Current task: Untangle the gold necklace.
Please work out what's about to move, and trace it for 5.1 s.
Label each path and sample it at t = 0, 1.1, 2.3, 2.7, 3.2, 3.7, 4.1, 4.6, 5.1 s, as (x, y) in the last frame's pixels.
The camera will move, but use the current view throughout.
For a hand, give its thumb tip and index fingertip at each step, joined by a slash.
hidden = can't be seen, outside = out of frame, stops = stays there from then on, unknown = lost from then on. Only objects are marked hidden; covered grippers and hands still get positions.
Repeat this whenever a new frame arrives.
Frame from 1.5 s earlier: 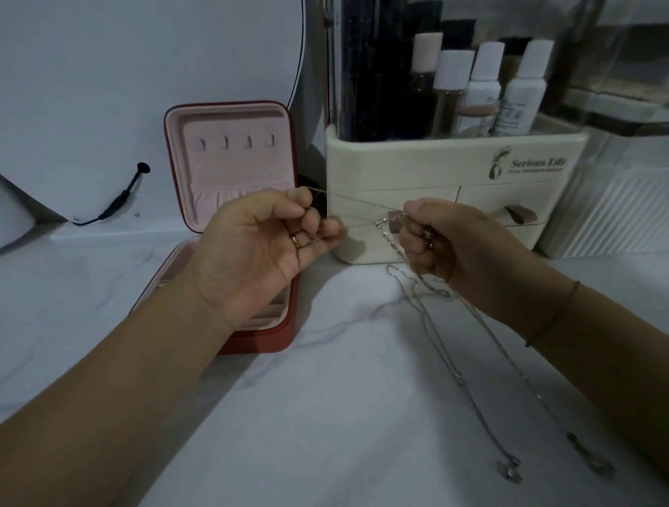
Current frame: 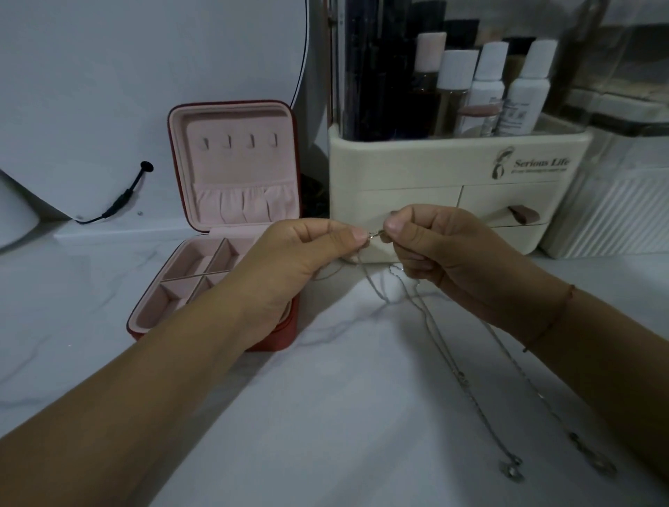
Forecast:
thin gold necklace with gold pendant: (371, 248) (350, 218) (374, 263) (368, 266) (374, 260) (367, 253) (369, 258) (372, 267) (373, 268)
left hand: (368, 239)/(374, 246) (272, 177)/(263, 202) (372, 251)/(372, 241) (361, 235)/(371, 248) (377, 250)/(372, 245) (365, 237)/(369, 239) (370, 247)/(369, 243) (367, 242)/(371, 246) (365, 237)/(369, 244)
right hand: (386, 225)/(394, 247) (399, 221)/(406, 244) (380, 228)/(378, 222) (365, 255)/(358, 240) (372, 247)/(374, 244) (371, 246)/(368, 241) (366, 248)/(364, 246) (366, 254)/(366, 259) (370, 269)/(371, 272)

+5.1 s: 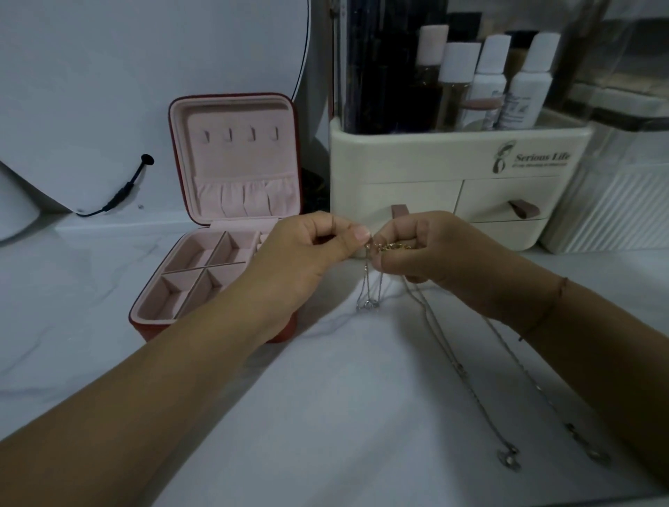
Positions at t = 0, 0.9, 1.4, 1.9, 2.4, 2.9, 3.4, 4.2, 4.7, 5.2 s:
thin gold necklace with gold pendant: (373, 261) (356, 224) (369, 212) (369, 215) (377, 216) (378, 224) (371, 215) (360, 224) (374, 250) (382, 245)
left hand: (366, 230)/(370, 237) (315, 176)/(310, 204) (327, 200)/(332, 207) (325, 200)/(326, 210) (331, 206)/(332, 216) (333, 207)/(335, 217) (324, 189)/(338, 199) (323, 187)/(328, 194) (349, 207)/(366, 220) (359, 222)/(363, 217)
right hand: (371, 262)/(371, 265) (386, 229)/(405, 249) (410, 203)/(393, 209) (408, 194)/(391, 216) (415, 186)/(413, 217) (403, 194)/(403, 225) (394, 212)/(398, 246) (401, 214)/(385, 229) (366, 253)/(360, 246) (381, 220)/(376, 233)

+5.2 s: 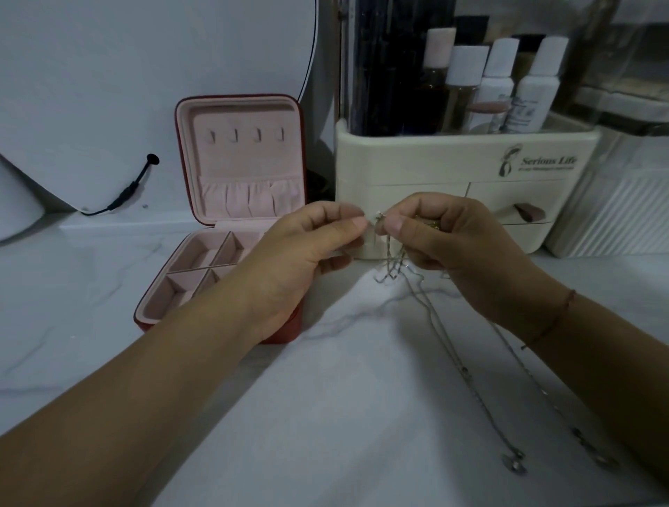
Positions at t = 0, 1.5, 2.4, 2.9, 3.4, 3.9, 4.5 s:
thin gold necklace with gold pendant: (388, 247) (375, 238) (374, 256) (372, 265) (382, 252) (393, 268) (382, 269)
left hand: (365, 224)/(369, 219) (336, 184)/(320, 236) (379, 252)/(380, 241) (373, 241)/(376, 252) (346, 220)/(354, 235) (387, 250)/(386, 242) (378, 246)/(382, 251)
right hand: (387, 222)/(382, 235) (424, 191)/(413, 198) (381, 229)/(375, 236) (377, 245)/(365, 241) (404, 209)/(389, 210) (391, 230)/(388, 224) (378, 231)/(377, 223)

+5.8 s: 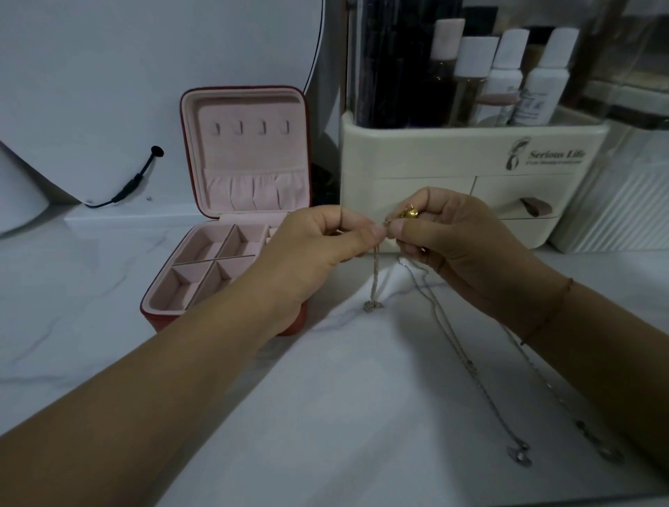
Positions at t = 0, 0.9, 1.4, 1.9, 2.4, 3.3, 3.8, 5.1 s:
thin gold necklace with gold pendant: (378, 251) (376, 219) (380, 220) (392, 216) (390, 221) (400, 203) (410, 213) (376, 263)
left hand: (390, 234)/(383, 237) (320, 161)/(323, 187) (337, 178)/(347, 190) (335, 185)/(345, 200) (385, 238)/(382, 222) (332, 194)/(332, 203) (357, 199)/(348, 221) (382, 223)/(383, 239)
right hand: (385, 231)/(394, 224) (403, 237)/(403, 228) (403, 215)/(397, 222) (427, 188)/(429, 198) (406, 212)/(402, 224) (462, 170)/(465, 185) (432, 180)/(433, 197) (386, 235)/(371, 227)

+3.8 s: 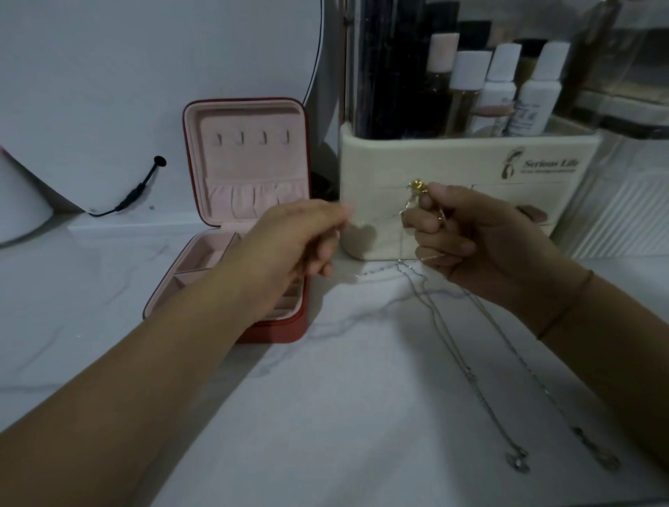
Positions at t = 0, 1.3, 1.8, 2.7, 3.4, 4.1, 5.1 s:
thin gold necklace with gold pendant: (408, 222) (375, 271) (379, 262) (377, 226) (373, 246) (362, 247) (382, 251)
left hand: (356, 208)/(347, 230) (380, 232)/(381, 247) (381, 232)/(391, 249) (301, 174)/(303, 195) (376, 250)/(380, 241) (356, 214)/(367, 229) (348, 215)/(342, 248)
right hand: (429, 189)/(430, 206) (384, 243)/(370, 236) (386, 233)/(386, 230) (409, 206)/(415, 206) (384, 215)/(389, 201) (373, 228)/(367, 236) (405, 205)/(391, 206)

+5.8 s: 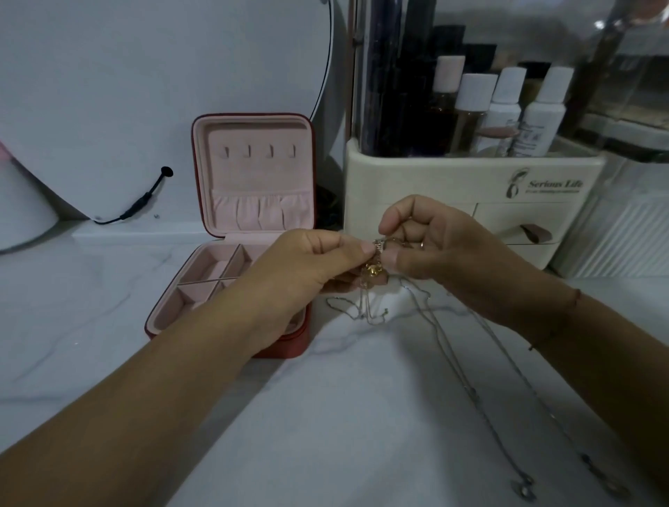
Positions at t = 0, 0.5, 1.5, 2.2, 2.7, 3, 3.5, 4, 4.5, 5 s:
thin gold necklace with gold pendant: (371, 277) (363, 273) (380, 257) (365, 254) (366, 268) (378, 253) (393, 222) (391, 228) (395, 243) (394, 271)
left hand: (378, 249)/(387, 258) (368, 235)/(383, 250) (381, 239)/(392, 249) (370, 227)/(382, 247) (366, 232)/(386, 237) (364, 225)/(375, 243) (314, 181)/(319, 196) (319, 185)/(320, 211) (360, 237)/(355, 268) (389, 273)/(390, 252)
right hand: (377, 260)/(382, 234) (355, 278)/(368, 235) (389, 212)/(389, 225) (385, 222)/(414, 265) (380, 240)/(390, 265) (392, 216)/(386, 237) (423, 191)/(410, 204) (429, 186)/(417, 201) (426, 192)/(419, 195) (390, 217)/(382, 234)

